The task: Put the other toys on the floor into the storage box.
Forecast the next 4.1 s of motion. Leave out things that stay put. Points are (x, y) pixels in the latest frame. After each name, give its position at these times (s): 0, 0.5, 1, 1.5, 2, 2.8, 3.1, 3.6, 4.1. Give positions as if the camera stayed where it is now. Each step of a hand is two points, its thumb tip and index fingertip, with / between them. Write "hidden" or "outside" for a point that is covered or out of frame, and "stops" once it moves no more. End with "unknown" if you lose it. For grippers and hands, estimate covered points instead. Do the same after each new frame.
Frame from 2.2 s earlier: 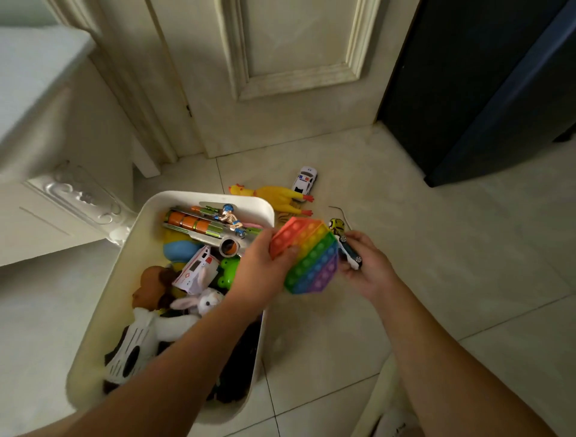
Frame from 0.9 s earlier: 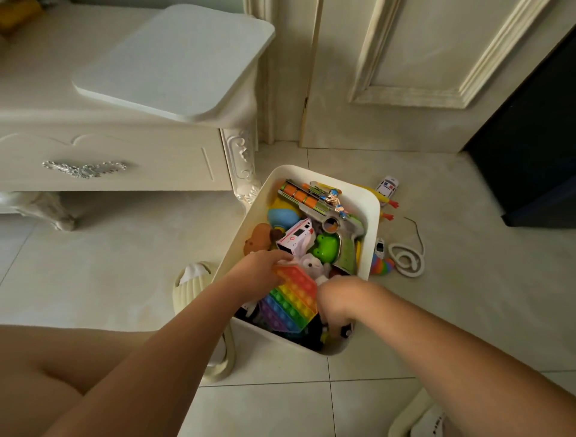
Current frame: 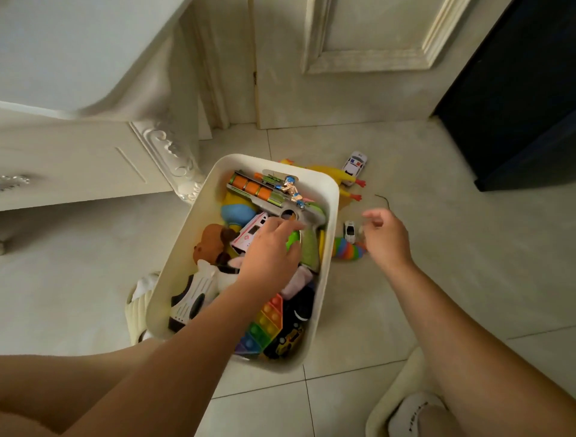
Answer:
rainbow segmented slug toy: (348, 250) (328, 252) (370, 191) (301, 196) (306, 202) (304, 203) (289, 215) (241, 239) (194, 270)
small white and black toy car: (349, 232) (349, 232) (348, 230) (347, 229) (353, 233) (385, 225) (400, 186) (321, 213) (299, 239)
coiled gray and white toy snake: (383, 201) (383, 201) (383, 201) (383, 201) (383, 201) (374, 207) (375, 172) (268, 223) (247, 254)
left hand: (300, 237)/(306, 220) (319, 205)/(329, 197) (370, 182)/(365, 181) (312, 188)/(309, 192) (317, 192)/(314, 194) (316, 189)/(312, 192) (302, 193)/(308, 204) (241, 199)/(272, 208) (207, 229)/(246, 250)
right hand: (372, 223)/(364, 216) (334, 259)/(327, 236) (377, 169)/(363, 176) (343, 232)/(345, 219) (354, 235)/(363, 231) (369, 223)/(371, 231) (379, 189)/(383, 193) (293, 200)/(292, 206) (277, 226)/(257, 228)

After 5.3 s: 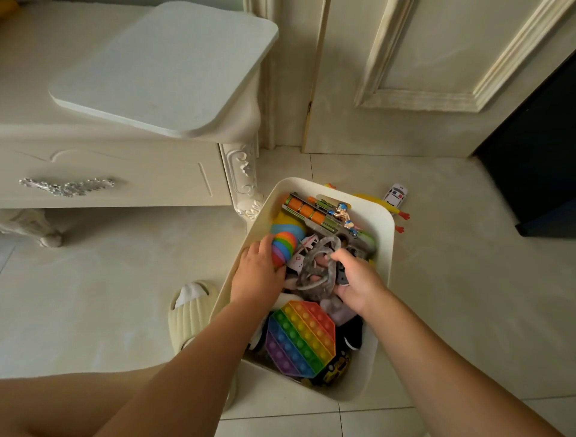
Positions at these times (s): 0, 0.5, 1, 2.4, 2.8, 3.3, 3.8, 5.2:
rainbow segmented slug toy: (283, 248) (283, 249) (288, 256) (301, 243) (317, 258) stops
small white and black toy car: (342, 272) (350, 254) (350, 269) hidden (345, 279) (345, 279) (345, 279) hidden
yellow rubber chicken: (373, 202) (373, 202) (373, 202) (373, 202) (373, 202) (373, 202) (382, 197) (359, 280)
left hand: (283, 261)/(269, 228) (284, 257)/(269, 231) (291, 268)/(272, 241) (309, 259)/(305, 232) (385, 227)/(385, 200) (392, 185)/(398, 180) (380, 181)/(382, 168) (371, 305)/(360, 266)
right hand: (326, 259)/(319, 257) (339, 249)/(345, 248) (348, 267)/(357, 257) (333, 291)/(341, 260) (429, 245)/(421, 226) (402, 216)/(414, 214) (409, 200)/(408, 199) (423, 233)/(418, 233)

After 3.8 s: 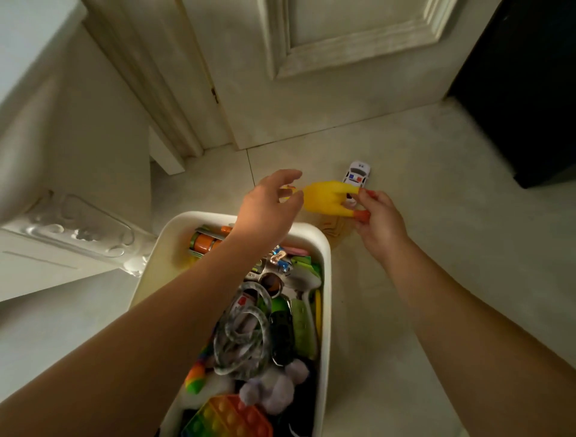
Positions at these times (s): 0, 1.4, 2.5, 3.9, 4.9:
yellow rubber chicken: (324, 197) (299, 335) (312, 341) stops
tan bamboo clapper: (334, 229) (334, 229) (331, 216) (258, 173) (30, 416)
white toy police car: (356, 178) (356, 178) (356, 178) (353, 179) (256, 234)
left hand: (299, 191)/(300, 169) (302, 394)/(282, 333) (292, 181)/(299, 178) (274, 157)/(269, 164) (161, 288)/(158, 271)
right hand: (360, 192)/(357, 192) (370, 254)/(366, 253) (327, 229)/(328, 220) (329, 203)/(337, 187) (249, 261)/(247, 233)

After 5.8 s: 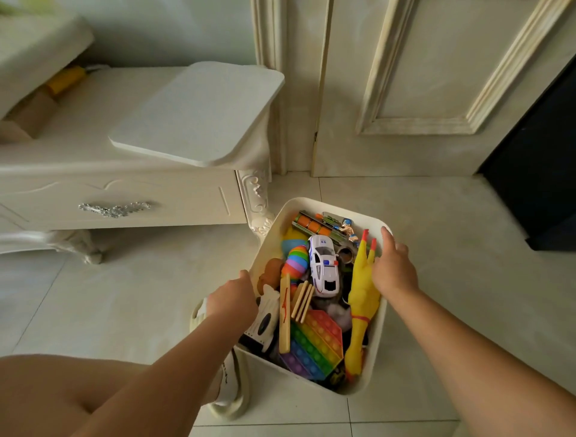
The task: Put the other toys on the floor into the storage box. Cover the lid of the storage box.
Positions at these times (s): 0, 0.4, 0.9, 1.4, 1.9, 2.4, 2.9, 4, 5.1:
tan bamboo clapper: (292, 308) (292, 308) (292, 308) (401, 279) (385, 274) (373, 285) (341, 246) stops
white toy police car: (324, 266) (324, 266) (324, 266) (415, 298) (408, 302) (380, 263) stops
white plastic storage box: (312, 295) (339, 289) (413, 301) (420, 297) stops
left hand: (252, 294)/(248, 271) (272, 255)/(283, 237) (361, 239)/(374, 224) (381, 295)/(384, 266) (382, 278)/(378, 274) (375, 303)/(368, 265) (334, 304)/(340, 264) (390, 285)/(379, 259) (198, 145)/(207, 157)
right hand: (388, 258)/(385, 230) (419, 273)/(415, 273) (471, 360)/(491, 410) (430, 307)/(411, 279) (405, 304)/(404, 266) (380, 283)/(378, 268) (490, 307)/(487, 293) (381, 264)/(396, 241) (332, 193)/(334, 196)

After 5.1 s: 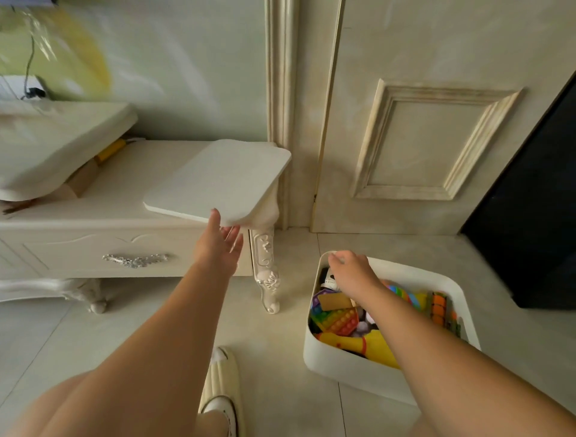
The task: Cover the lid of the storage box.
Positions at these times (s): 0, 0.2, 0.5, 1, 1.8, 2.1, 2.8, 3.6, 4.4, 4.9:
white plastic storage box: (389, 326) (389, 326) (389, 326) (389, 326) (389, 326) (389, 326) (376, 373) (377, 367) (362, 290) (359, 267)
white storage box lid: (220, 180) (220, 187) (304, 186) (390, 285) (387, 311) (384, 311) (386, 312) (384, 308) (366, 246) (363, 225)
left hand: (223, 209)/(228, 219) (250, 217)/(249, 216) (294, 235)/(287, 224) (333, 300)/(335, 290) (329, 304)/(308, 305) (326, 317)/(305, 325) (336, 334)/(326, 337) (330, 315)/(325, 327) (327, 249)/(320, 264) (326, 230)/(322, 244)
right hand: (333, 252)/(334, 254) (341, 250)/(341, 253) (366, 247)/(370, 250) (487, 318)/(490, 332) (475, 357)/(488, 373) (472, 357)/(486, 369) (453, 363)/(453, 373) (456, 352)/(487, 343) (420, 262)/(440, 255) (411, 239)/(426, 233)

